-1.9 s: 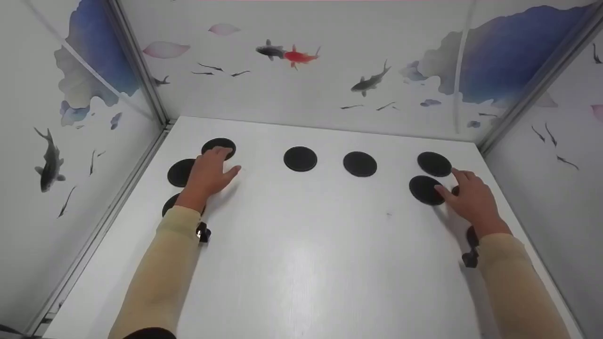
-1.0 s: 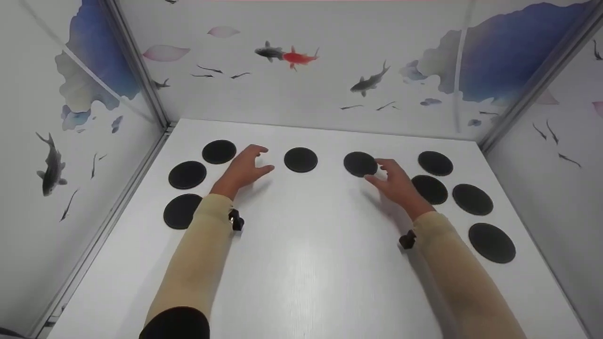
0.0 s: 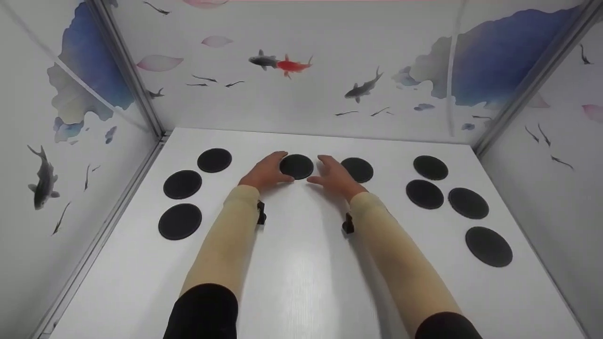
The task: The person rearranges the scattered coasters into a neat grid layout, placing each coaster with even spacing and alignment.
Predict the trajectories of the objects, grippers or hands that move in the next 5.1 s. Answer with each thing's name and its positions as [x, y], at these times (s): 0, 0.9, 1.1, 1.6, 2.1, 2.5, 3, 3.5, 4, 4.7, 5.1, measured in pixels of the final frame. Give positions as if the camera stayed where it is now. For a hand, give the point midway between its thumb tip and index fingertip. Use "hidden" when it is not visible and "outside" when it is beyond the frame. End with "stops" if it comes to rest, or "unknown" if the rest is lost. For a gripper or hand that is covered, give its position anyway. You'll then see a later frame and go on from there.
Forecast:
black round coaster: [297, 167] [297, 166] [297, 166] [297, 165] [296, 164] [295, 165] [298, 168] [296, 173] [295, 178] [292, 183] [291, 186]
left hand: [295, 168] [297, 168] [298, 169] [299, 169] [298, 168] [296, 167] [297, 170] [296, 175] [294, 180] [291, 184] [290, 187]
right hand: [318, 169] [308, 168] [306, 169] [306, 170] [306, 168] [307, 167] [308, 171] [309, 176] [306, 181] [304, 186] [301, 189]

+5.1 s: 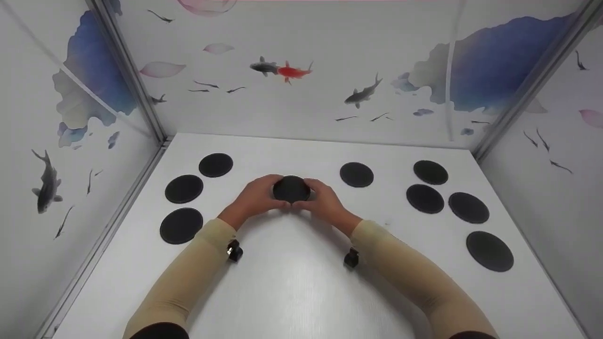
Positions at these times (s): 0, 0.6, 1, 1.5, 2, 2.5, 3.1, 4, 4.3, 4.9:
left hand: [291, 191] [293, 199] [293, 202] [293, 202] [292, 201] [299, 195] [326, 186] [352, 172] [354, 174] [357, 174]
right hand: [301, 194] [300, 201] [302, 201] [301, 202] [301, 203] [308, 199] [343, 187] [370, 176] stops

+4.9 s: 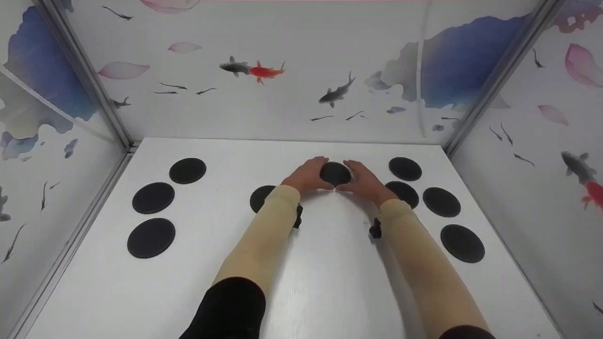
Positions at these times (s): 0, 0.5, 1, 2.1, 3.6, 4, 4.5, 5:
black round coaster: [334, 174] [334, 174] [335, 174] [334, 174] [324, 175] [318, 178] [312, 180] [307, 183]
left hand: [334, 174] [334, 178] [337, 177] [335, 179] [323, 178] [317, 180] [311, 181] [307, 185]
right hand: [345, 176] [343, 177] [342, 176] [341, 178] [333, 179] [326, 181] [321, 184] [317, 187]

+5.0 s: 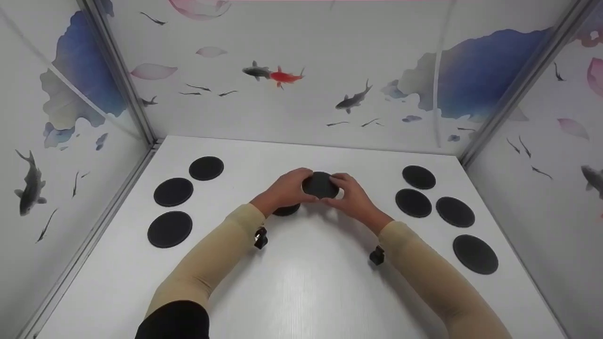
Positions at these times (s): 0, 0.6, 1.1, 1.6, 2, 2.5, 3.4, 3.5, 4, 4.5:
black round coaster: [320, 186] [319, 185] [319, 191] [319, 196] stops
left hand: [321, 187] [320, 187] [319, 193] [318, 198] [319, 202] stops
right hand: [329, 190] [328, 190] [327, 195] [328, 201] [327, 202] stops

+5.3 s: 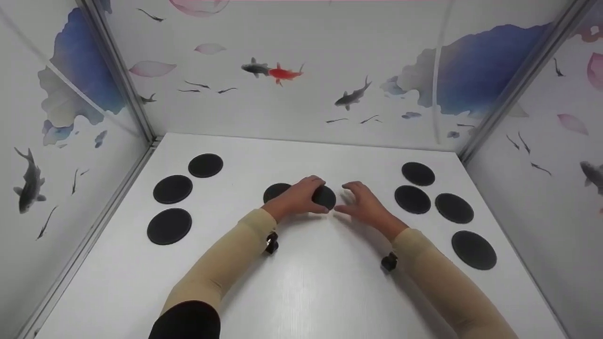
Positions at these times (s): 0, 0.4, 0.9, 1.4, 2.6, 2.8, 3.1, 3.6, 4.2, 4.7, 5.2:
black round coaster: [413, 200] [413, 200] [413, 200] [413, 200] [414, 198] [415, 199] [415, 198] [414, 198] [408, 198] [399, 198] [392, 198]
left hand: [331, 197] [357, 194] [387, 193] [396, 193] [408, 196] [411, 199] [413, 202] [411, 205] [405, 203] [396, 203] [387, 201]
right hand: [343, 198] [370, 195] [404, 195] [422, 201] [419, 205] [419, 205] [418, 205] [417, 206] [416, 204] [407, 204] [399, 203]

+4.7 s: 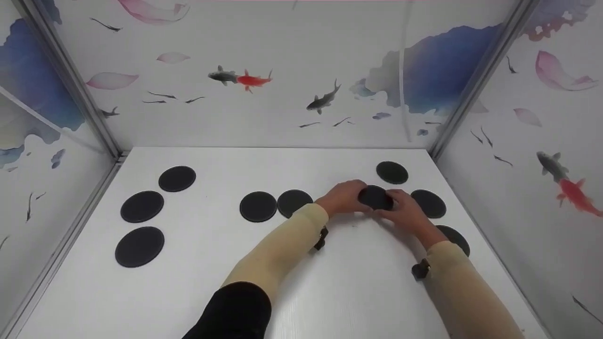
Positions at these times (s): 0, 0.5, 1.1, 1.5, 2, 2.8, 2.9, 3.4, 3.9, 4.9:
black round coaster: [375, 198] [368, 198] [350, 197] [342, 198] [333, 199] [331, 200] stops
left hand: [372, 203] [364, 202] [347, 200] [339, 200] [331, 200] [330, 204] stops
right hand: [383, 203] [376, 203] [359, 202] [350, 202] [343, 203] [340, 204] stops

